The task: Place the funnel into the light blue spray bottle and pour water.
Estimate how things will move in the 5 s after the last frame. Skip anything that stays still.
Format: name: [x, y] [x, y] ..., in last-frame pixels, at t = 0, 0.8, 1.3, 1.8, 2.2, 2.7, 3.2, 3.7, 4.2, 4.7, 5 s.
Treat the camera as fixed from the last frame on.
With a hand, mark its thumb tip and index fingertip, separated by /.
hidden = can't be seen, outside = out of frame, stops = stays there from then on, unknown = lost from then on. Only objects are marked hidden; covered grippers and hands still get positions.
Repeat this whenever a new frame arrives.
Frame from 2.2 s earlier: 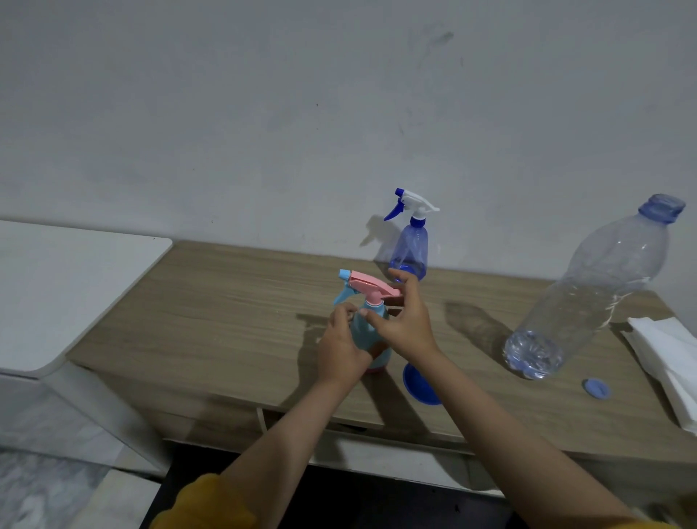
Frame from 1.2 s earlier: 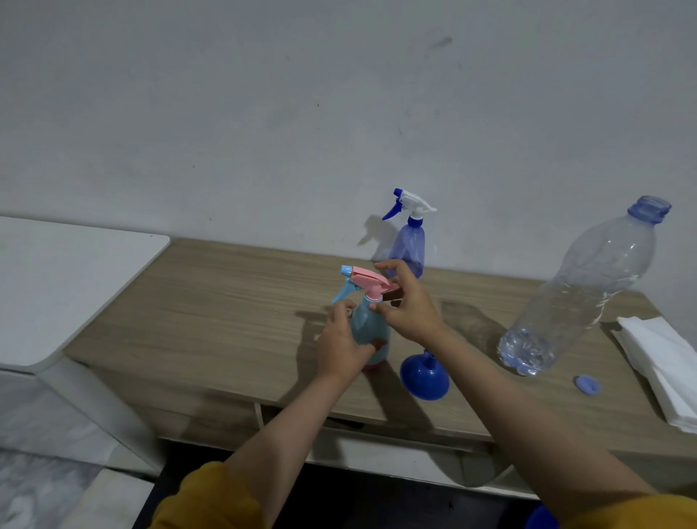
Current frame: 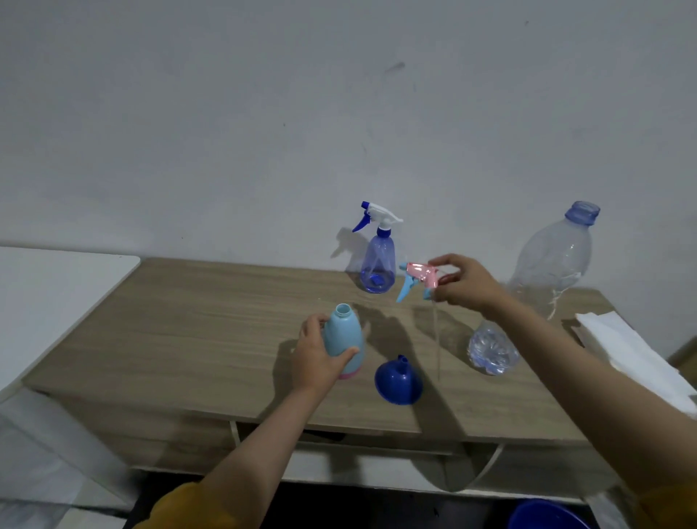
pink and blue spray nozzle: [421, 275] [411, 340] [417, 339] [423, 337] stops
blue funnel: [399, 380] [399, 380] [395, 343] [387, 292] [364, 282] [345, 294] stops
large clear plastic water bottle: [539, 284] [539, 284] [539, 284] [539, 284] [539, 284] [539, 284] [539, 284] [539, 284] [498, 277] [471, 313] [500, 312]
left hand: [356, 351]/[329, 323] [364, 350]/[329, 322] [362, 351]/[328, 320] [358, 349]/[328, 320] [358, 349]/[329, 320] [362, 347]/[329, 323] [365, 343]/[320, 311] [373, 306]/[326, 274] [374, 309]/[334, 278] [365, 306]/[332, 275] [364, 306]/[333, 274]
right hand: [435, 300]/[429, 270] [399, 355]/[398, 323] [394, 346]/[393, 317] [398, 291]/[404, 271] [370, 299]/[386, 281] [351, 313]/[365, 290] [372, 320]/[377, 286] [517, 280]/[602, 265] [474, 274]/[535, 213] [440, 315]/[406, 238] [443, 316]/[395, 249]

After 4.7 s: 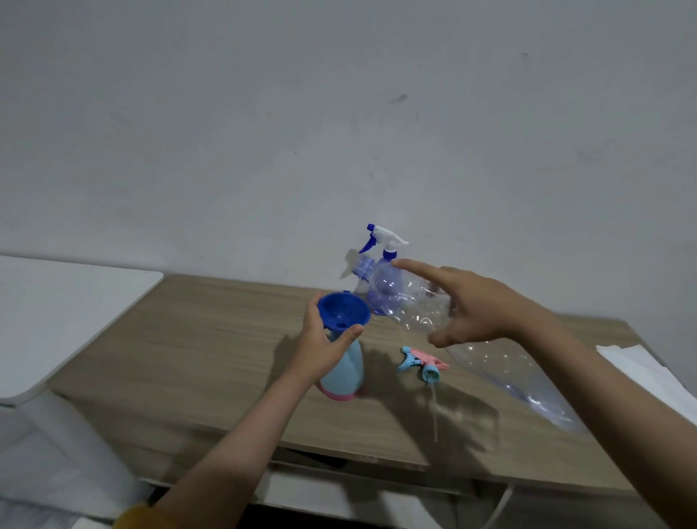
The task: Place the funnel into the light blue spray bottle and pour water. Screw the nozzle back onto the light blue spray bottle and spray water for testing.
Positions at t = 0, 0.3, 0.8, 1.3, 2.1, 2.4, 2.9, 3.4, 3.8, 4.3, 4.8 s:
blue funnel: [343, 312] [345, 311] [343, 312] [341, 311] [342, 313] [342, 312] [342, 312] [336, 310] [343, 297] [399, 343] [381, 397]
large clear plastic water bottle: [463, 336] [494, 336] [499, 328] [496, 325] [475, 322] [497, 310] [506, 310] stops
left hand: [359, 324]/[329, 293] [358, 325]/[330, 292] [351, 328]/[329, 294] [350, 327]/[324, 292] [349, 328]/[326, 296] [348, 327]/[327, 296] [357, 328]/[322, 294] [358, 352]/[333, 314] [355, 355]/[339, 330] stops
right hand: [430, 336]/[395, 257] [434, 338]/[385, 268] [432, 344]/[379, 284] [433, 344]/[378, 286] [446, 317]/[460, 237] [475, 305]/[530, 243] [473, 315]/[547, 276] [327, 334]/[328, 264] [336, 321]/[325, 275] [387, 358]/[413, 328] [364, 412]/[393, 387]

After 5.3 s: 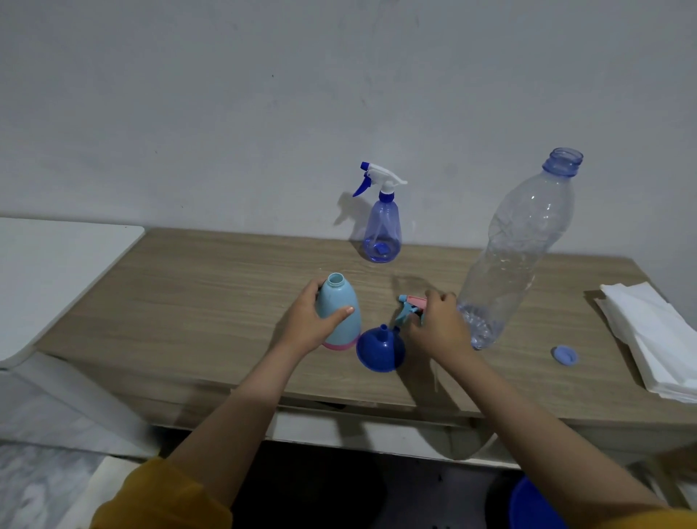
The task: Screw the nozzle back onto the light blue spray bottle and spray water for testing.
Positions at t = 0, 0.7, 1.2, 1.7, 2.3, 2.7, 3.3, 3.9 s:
pink and blue spray nozzle: [415, 304] [403, 249] [367, 156] [330, 261] [336, 263] [336, 253] stops
right hand: [411, 315]/[424, 300] [403, 271]/[413, 242] [353, 192]/[385, 156] [329, 282]/[345, 254] [331, 292]/[337, 276] [331, 280]/[337, 279] [331, 291]/[335, 272] [332, 286]/[339, 270]

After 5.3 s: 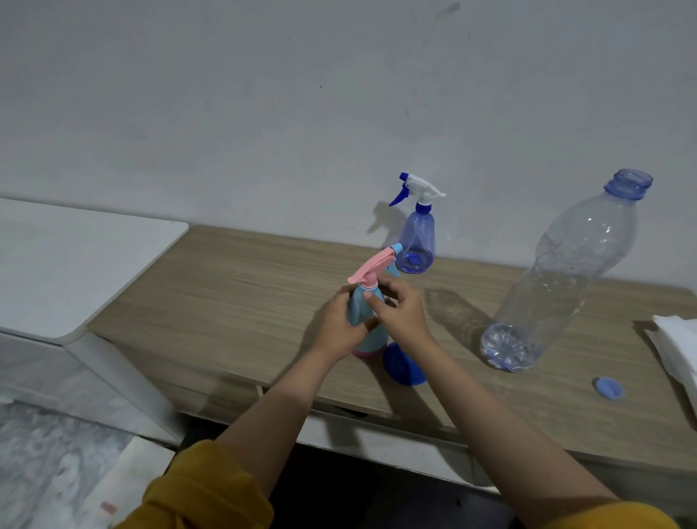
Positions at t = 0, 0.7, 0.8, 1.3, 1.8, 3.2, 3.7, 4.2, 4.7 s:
pink and blue spray nozzle: [374, 266] [374, 267] [374, 267] [372, 267] [368, 256] [300, 335] [323, 238] [341, 190] [344, 192]
light blue spray bottle: [367, 324] [365, 324] [365, 323] [362, 323] [362, 321] [344, 426] [331, 323] [345, 260] [353, 235]
left hand: [383, 317]/[365, 286] [378, 320]/[365, 288] [380, 321]/[365, 288] [374, 324]/[365, 294] [299, 338]/[273, 305] [214, 342]/[202, 308] [313, 327]/[299, 281] [353, 270]/[323, 236] [353, 239]/[338, 222]
right hand: [366, 294]/[370, 278] [356, 289]/[370, 281] [358, 291]/[369, 279] [358, 287]/[387, 283] [355, 269]/[358, 260] [300, 348]/[300, 357] [308, 255]/[307, 215] [331, 193]/[342, 179] [347, 197]/[347, 185]

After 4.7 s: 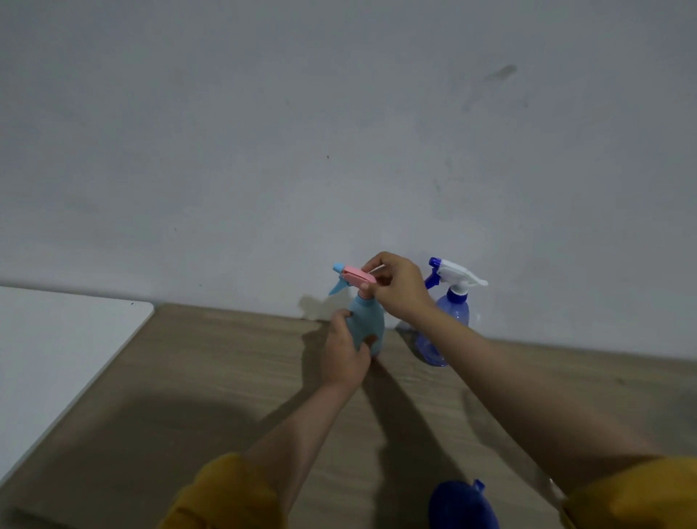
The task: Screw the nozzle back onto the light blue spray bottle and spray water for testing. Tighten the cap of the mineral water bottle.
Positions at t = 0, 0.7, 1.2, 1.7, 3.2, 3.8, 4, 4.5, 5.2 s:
blue funnel: [462, 507] [462, 507] [462, 507] [462, 507] [462, 507] [462, 507] [462, 507] [462, 507] [488, 504]
large clear plastic water bottle: [669, 428] [669, 428] [669, 428] [671, 426] [689, 434] outside outside outside [654, 393]
left hand: [370, 336]/[350, 314] [380, 353]/[360, 331] [610, 480]/[554, 389] outside outside outside outside/[696, 357] outside/[672, 366] outside/[479, 479]
right hand: [364, 289]/[363, 274] [405, 334]/[405, 314] outside outside/[678, 505] outside outside outside outside [608, 472]/[665, 425]

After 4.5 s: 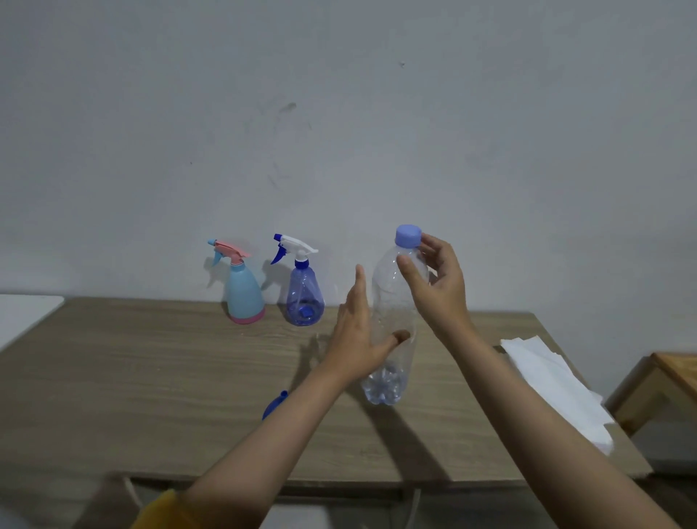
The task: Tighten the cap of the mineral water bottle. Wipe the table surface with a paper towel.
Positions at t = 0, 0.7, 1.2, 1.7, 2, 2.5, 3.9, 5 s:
blue funnel: [274, 406] [304, 399] [355, 315] stops
large clear plastic water bottle: [395, 315] [396, 303] [418, 239] [413, 248] [409, 255] stops
blue bottle cap: [408, 236] [408, 225] [431, 174] [425, 190] stops
white paper towel: [558, 387] [558, 387] [558, 387] [558, 387] [558, 387] [561, 392] [594, 339] [102, 358]
left hand: [409, 330]/[361, 266] [316, 413]/[298, 384] [362, 325]/[348, 301] [360, 327]/[345, 289] [388, 325]/[364, 304] [543, 365]/[546, 349] [554, 307]/[564, 309] [89, 341]/[100, 340]
right hand: [399, 259]/[415, 240] [370, 359]/[406, 324] [389, 287]/[428, 265] [388, 294]/[433, 277] [430, 322]/[452, 306] [596, 402]/[609, 401] [640, 351]/[635, 344] [75, 378]/[69, 379]

